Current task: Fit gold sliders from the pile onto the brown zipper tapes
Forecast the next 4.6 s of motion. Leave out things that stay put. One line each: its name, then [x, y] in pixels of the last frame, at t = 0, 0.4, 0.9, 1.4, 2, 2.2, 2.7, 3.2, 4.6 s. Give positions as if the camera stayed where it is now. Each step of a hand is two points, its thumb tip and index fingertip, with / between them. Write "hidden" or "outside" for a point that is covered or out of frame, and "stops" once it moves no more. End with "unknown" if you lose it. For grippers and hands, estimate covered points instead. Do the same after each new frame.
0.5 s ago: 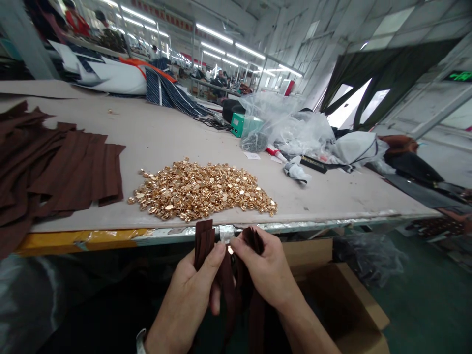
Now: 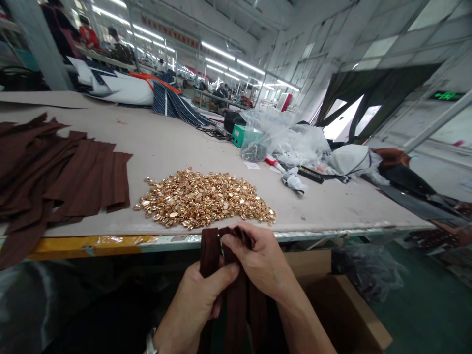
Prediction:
gold zipper slider: [245, 253] [256, 249] hidden hidden hidden hidden hidden hidden hidden
brown zipper tape: [236, 295] [252, 263] hidden hidden hidden hidden hidden hidden hidden
brown zipper tape: hidden hidden hidden hidden hidden [219, 273] [229, 304] [230, 318] [231, 311]
thin bunch of brown zipper tapes: [209, 254] [207, 267] [202, 267] [196, 267] [201, 282] [200, 275] [203, 285] [203, 280] [199, 257]
bunch of brown zippers with sliders: [248, 242] [267, 228] [249, 218] [260, 262] [252, 255] [253, 253] [266, 285] [264, 309] [256, 262]
left hand: [242, 264]/[232, 281] [236, 271]/[227, 297] [231, 271]/[223, 295] [226, 272]/[221, 292] [204, 260]/[229, 289] [219, 272]/[228, 294] [226, 280]/[232, 300] [231, 281]/[227, 304] [232, 267]/[223, 285]
right hand: [225, 238]/[225, 245] [255, 217]/[251, 228] [241, 217]/[246, 224] [239, 262]/[242, 254] [231, 250]/[234, 240] [239, 248]/[239, 240] [237, 282]/[240, 291] [241, 306]/[240, 311] [237, 265]/[245, 274]

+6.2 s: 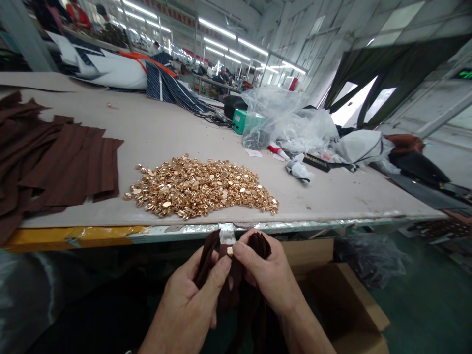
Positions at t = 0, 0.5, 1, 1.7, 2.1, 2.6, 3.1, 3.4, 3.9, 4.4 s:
brown zipper tape: hidden hidden hidden hidden hidden hidden hidden [237, 282] [231, 294] [224, 317]
thin bunch of brown zipper tapes: [206, 258] [203, 241] [201, 261] [195, 260] [205, 266] [207, 259] [219, 286] [221, 304] [193, 283] [199, 278]
bunch of brown zippers with sliders: [258, 248] [246, 213] [268, 224] [258, 215] [263, 272] [254, 286] [270, 268] [276, 272] [274, 285] [270, 302]
left hand: [235, 257]/[229, 276] [229, 239]/[227, 262] [231, 264]/[227, 290] [222, 262]/[222, 283] [230, 270]/[235, 299] [230, 263]/[234, 285] [256, 312]/[247, 336] [245, 307]/[244, 324] [217, 277]/[219, 272] [229, 270]/[227, 286]
right hand: [236, 244]/[242, 257] [232, 208]/[237, 217] [241, 224]/[247, 229] [240, 214]/[240, 221] [234, 273]/[237, 280] [240, 271]/[226, 262] [236, 270]/[234, 258] [248, 268]/[248, 277] [241, 284]/[242, 291] [242, 298]/[238, 298]

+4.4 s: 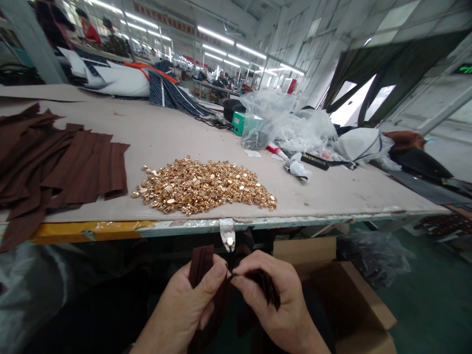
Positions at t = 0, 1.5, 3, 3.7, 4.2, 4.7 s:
brown zipper tape: [223, 300] [227, 291] [226, 278] [228, 279] hidden hidden
thin bunch of brown zipper tapes: [201, 266] [202, 243] [204, 247] [206, 242] [202, 258] [198, 256]
bunch of brown zippers with sliders: [265, 286] [254, 246] [256, 239] [245, 223] [256, 206] [245, 207]
left hand: [228, 259]/[226, 275] [230, 246]/[224, 264] [228, 242]/[227, 264] [234, 237]/[233, 252] [229, 252]/[225, 271] [222, 250]/[224, 277]
right hand: [239, 283]/[236, 283] [234, 246]/[241, 260] [236, 235]/[240, 247] [221, 223]/[221, 222] [235, 206]/[238, 212] [233, 208]/[239, 218]

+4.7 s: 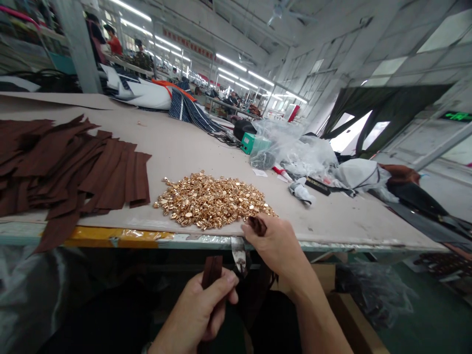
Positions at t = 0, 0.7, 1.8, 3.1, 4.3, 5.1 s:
thin bunch of brown zipper tapes: [212, 272] [214, 276] [235, 309] [241, 315] [241, 303] [247, 288]
bunch of brown zippers with sliders: [257, 227] [267, 307] [274, 307] [271, 280] [264, 265] [267, 260]
left hand: [236, 269]/[235, 297] [241, 274]/[239, 281] [254, 310]/[250, 302] [238, 272]/[237, 296] [245, 263]/[239, 284] [242, 261]/[231, 284]
right hand: [246, 227]/[251, 238] [252, 291]/[241, 278] [248, 294]/[245, 301] [256, 273]/[252, 296] [246, 266]/[247, 285] [244, 252]/[246, 264]

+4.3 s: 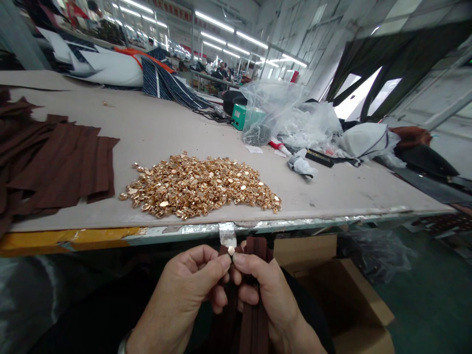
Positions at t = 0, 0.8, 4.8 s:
thin bunch of brown zipper tapes: [229, 300] [238, 280] hidden
left hand: [233, 253]/[228, 277] [228, 252]/[220, 276] outside
right hand: [235, 256]/[237, 276] [232, 241]/[237, 252] [71, 148]/[85, 143]

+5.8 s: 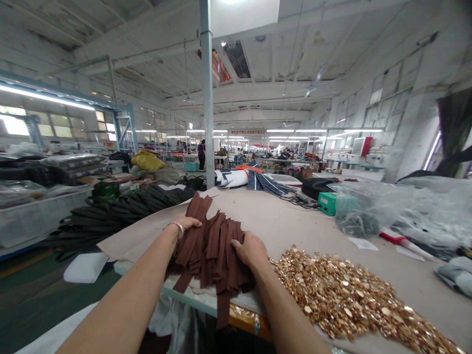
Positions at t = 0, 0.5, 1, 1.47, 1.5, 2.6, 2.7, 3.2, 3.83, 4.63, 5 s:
thick bundle of brown zipper tapes: [192, 228] [167, 218] outside hidden hidden hidden hidden hidden hidden hidden hidden
left hand: [200, 215]/[198, 214] [174, 198]/[180, 201] outside unknown

